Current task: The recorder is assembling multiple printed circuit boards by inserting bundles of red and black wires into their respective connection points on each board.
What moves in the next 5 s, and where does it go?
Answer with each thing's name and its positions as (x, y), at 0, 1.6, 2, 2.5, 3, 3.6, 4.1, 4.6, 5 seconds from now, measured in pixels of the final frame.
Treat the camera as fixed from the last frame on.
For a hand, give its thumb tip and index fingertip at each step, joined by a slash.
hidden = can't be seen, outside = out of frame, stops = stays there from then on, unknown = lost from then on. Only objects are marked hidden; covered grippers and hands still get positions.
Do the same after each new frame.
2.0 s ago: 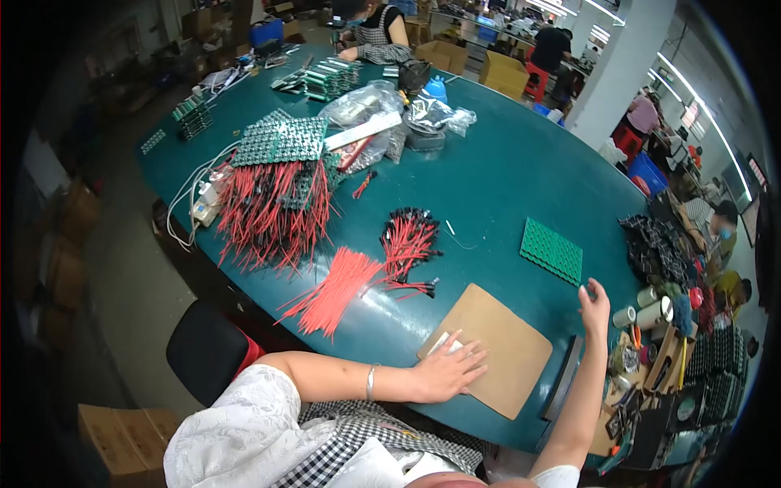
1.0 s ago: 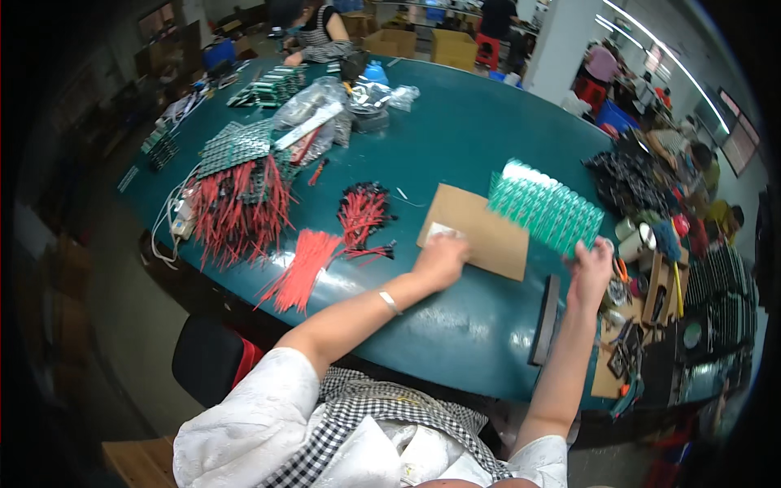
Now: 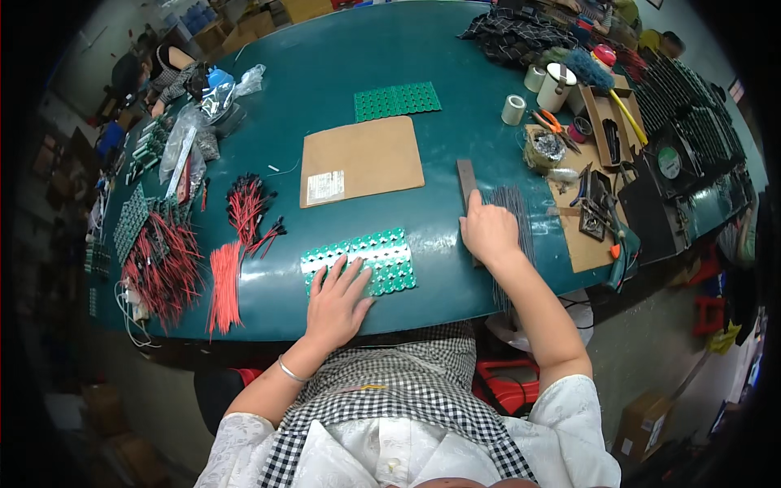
green circuit board panel: (359, 265) (390, 271) stops
long dark bar: (471, 210) (455, 163) stops
small bunch of red wires: hidden (223, 287) (230, 279) (222, 283) (218, 278) (191, 270) (303, 236) (297, 236) (309, 229)
small bunch of black wires: hidden hidden hidden (535, 233) (536, 239) (515, 221) (484, 242) (397, 202) (382, 210)
left hand: (370, 301)/(368, 272) (238, 301)/(210, 295) (234, 293)/(226, 299) (222, 289)/(216, 298) (215, 289)/(210, 293) (205, 285)/(206, 284) (312, 254)/(314, 251) (320, 253)/(324, 253) (333, 255)/(335, 255)
right hand: (463, 219)/(478, 205) (536, 243)/(543, 238) (540, 245)/(545, 239) (541, 246)/(545, 242) (540, 246)/(544, 234) (487, 239)/(487, 239) (462, 254)/(461, 252) (375, 236)/(378, 236) (359, 243)/(361, 242)

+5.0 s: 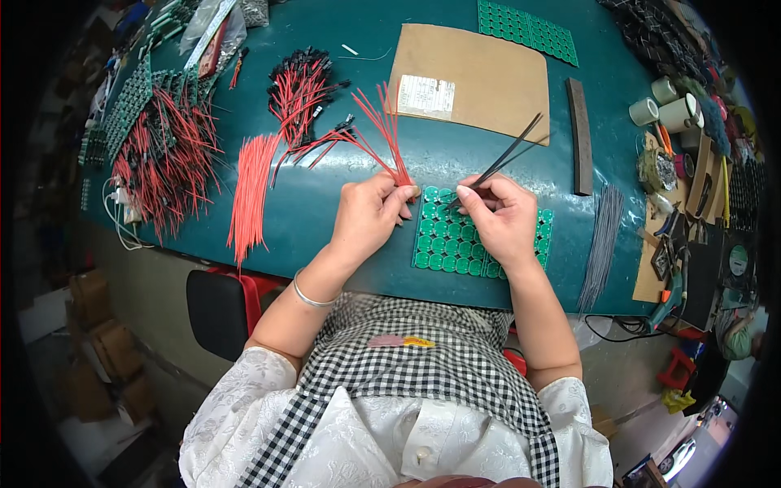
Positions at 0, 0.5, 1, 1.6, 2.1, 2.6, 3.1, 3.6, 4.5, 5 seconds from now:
small bunch of red wires: (388, 146) (403, 146) (408, 153) (435, 161) (432, 170) (421, 145) (404, 153) (437, 152) (458, 159) (417, 141)
small bunch of black wires: (500, 160) (495, 155) (482, 150) (513, 158) (523, 160) (511, 158) (512, 159) (478, 144) (524, 164) (522, 164)
left hand: (414, 190)/(414, 190) (431, 187)/(417, 196) (434, 191)/(423, 198) (437, 195)/(431, 189) (432, 196)/(430, 187) (426, 193)/(427, 181) (431, 193)/(433, 192) (438, 193)/(436, 189) (437, 195)/(438, 191) (440, 190)/(443, 194)
right hand: (460, 190)/(462, 189) (458, 188)/(460, 188) (451, 191)/(454, 182) (474, 184)/(476, 186) (478, 185)/(478, 181) (474, 189)/(476, 185) (472, 190)/(476, 187) (467, 189)/(471, 164) (487, 189)/(488, 189) (483, 192)/(485, 190)

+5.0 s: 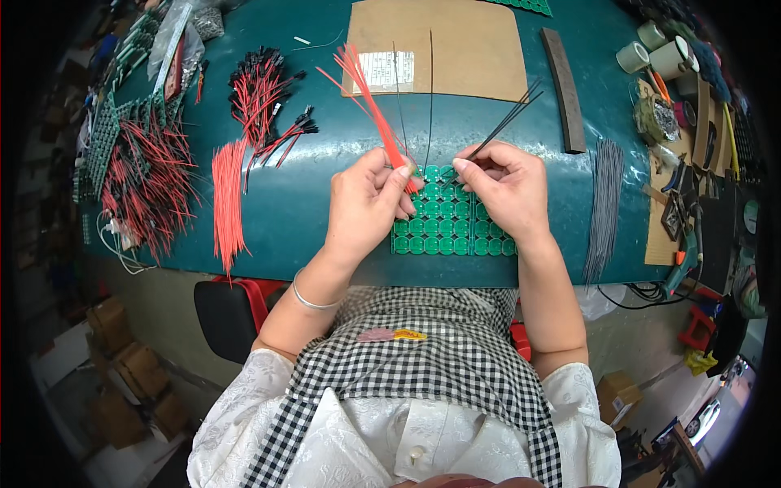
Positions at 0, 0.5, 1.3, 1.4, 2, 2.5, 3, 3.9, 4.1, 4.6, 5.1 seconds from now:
small bunch of red wires: (378, 120) (407, 128) (427, 136) (428, 138) (442, 138) (384, 129) (435, 119) (456, 127) (459, 119) (459, 114) (462, 124)
small bunch of black wires: (500, 127) (485, 116) (507, 161) (524, 148) (529, 152) (530, 158) (518, 150) (520, 147) (523, 137) (510, 120) (471, 119)
left hand: (410, 168)/(416, 172) (427, 171)/(424, 169) (431, 173)/(429, 170) (433, 173)/(428, 171) (433, 173)/(429, 170) (422, 169)/(426, 165) (447, 167)/(440, 169) (446, 173)/(440, 167) (446, 171)/(441, 162) (459, 169)/(452, 167) (460, 170)/(453, 167)
right hand: (459, 163)/(461, 161) (457, 163)/(456, 146) (475, 174)/(474, 170) (475, 174)/(474, 168) (479, 173)/(477, 169) (482, 175)/(481, 170) (473, 167)/(473, 159) (495, 159)/(494, 150) (495, 156)/(496, 158) (481, 159)/(490, 160) (536, 170)/(539, 154)

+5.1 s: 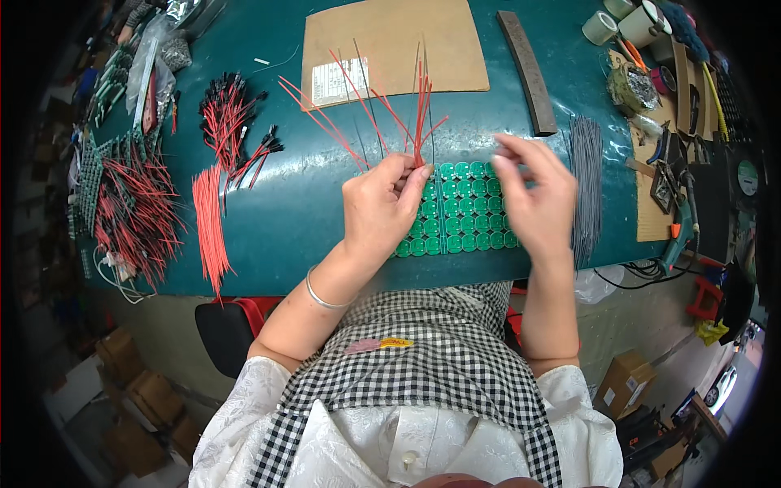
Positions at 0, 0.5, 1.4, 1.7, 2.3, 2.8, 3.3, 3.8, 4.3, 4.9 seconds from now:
green circuit board panel: (441, 210) (441, 210) (441, 210) (441, 210) (435, 212) (420, 213) stops
small bunch of red wires: (421, 122) (430, 125) (417, 128) (417, 126) (437, 112) (433, 124) (437, 124) (436, 128) (439, 131) (443, 125)
second small bunch of black wires: hidden (592, 192) (655, 178) (582, 170) (535, 159) (504, 120) (500, 120) (498, 122) (460, 109) (534, 153)
right hand: (503, 158)/(505, 141) (596, 196)/(608, 183) (625, 184)/(621, 177) (547, 172)/(546, 169) (503, 181)/(501, 179) (466, 157)/(467, 160) (464, 161)/(468, 161) (461, 163)/(467, 163) (452, 164)/(456, 158) (481, 173)/(483, 168)

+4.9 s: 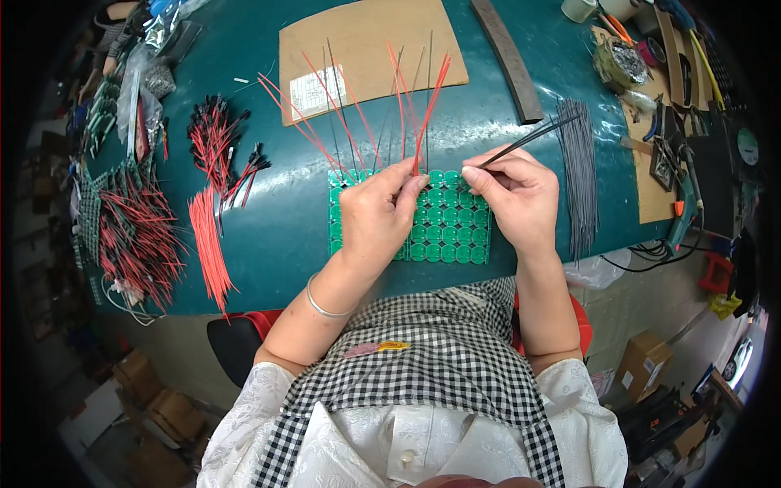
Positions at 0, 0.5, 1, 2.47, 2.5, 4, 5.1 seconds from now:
small bunch of red wires: (423, 124) (428, 125) (440, 134) (441, 126) (442, 124) (452, 119) (459, 123)
second small bunch of black wires: (519, 143) (513, 139) (514, 140) (538, 165) (537, 164) (519, 136) (521, 134)
left hand: (418, 176)/(415, 161) (431, 173)/(425, 173) (433, 176)/(429, 172) (435, 180)/(434, 156) (434, 179)/(433, 155) (450, 178)/(444, 177) (457, 182)/(451, 179)
right hand: (467, 170)/(468, 164) (463, 167)/(465, 162) (462, 170)/(465, 166) (483, 173)/(484, 165) (482, 173)/(483, 165) (480, 177)/(482, 146) (489, 162)/(498, 155)

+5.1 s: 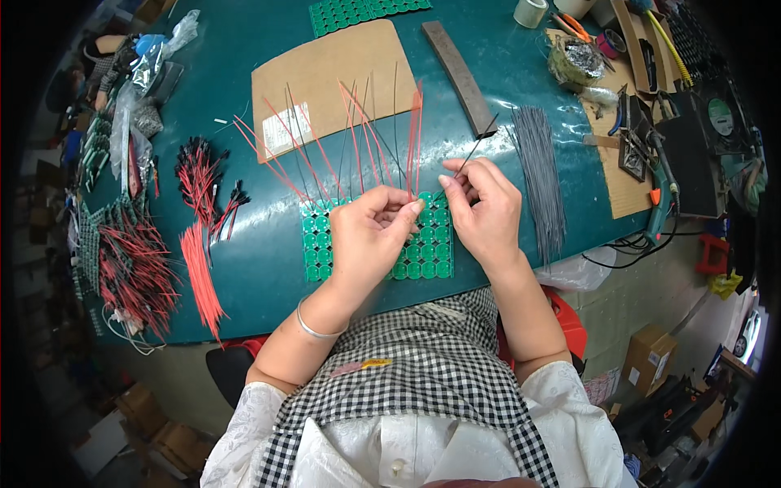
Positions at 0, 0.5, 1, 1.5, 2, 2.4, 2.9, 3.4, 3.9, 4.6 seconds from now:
small bunch of red wires: (412, 146) (412, 137) (414, 144) (428, 141) (426, 151) (433, 145) (439, 148) (442, 131) (414, 137) (414, 137)
second small bunch of black wires: (472, 149) (432, 156) (432, 156) (432, 156) hidden hidden hidden hidden hidden hidden
single black wire: hidden hidden (555, 188) (534, 174) (494, 175) (495, 169) (501, 166) (476, 176) (455, 146) (455, 146)
left hand: (416, 203)/(411, 200) (423, 196)/(419, 195) (424, 196)/(421, 194) (425, 200)/(421, 186) (432, 198)/(427, 193) (438, 196)/(433, 192) (441, 197)/(436, 195) (439, 197)/(436, 180) (326, 225)/(325, 211) (322, 270)/(309, 253)
right hand: (444, 180)/(452, 172) (526, 177)/(534, 163) (557, 183)/(567, 173) (508, 176)/(504, 174) (463, 185)/(470, 187) (458, 186)/(466, 187) (464, 185)/(470, 189) (456, 190)/(457, 180) (446, 200)/(460, 187) (450, 231)/(470, 226)

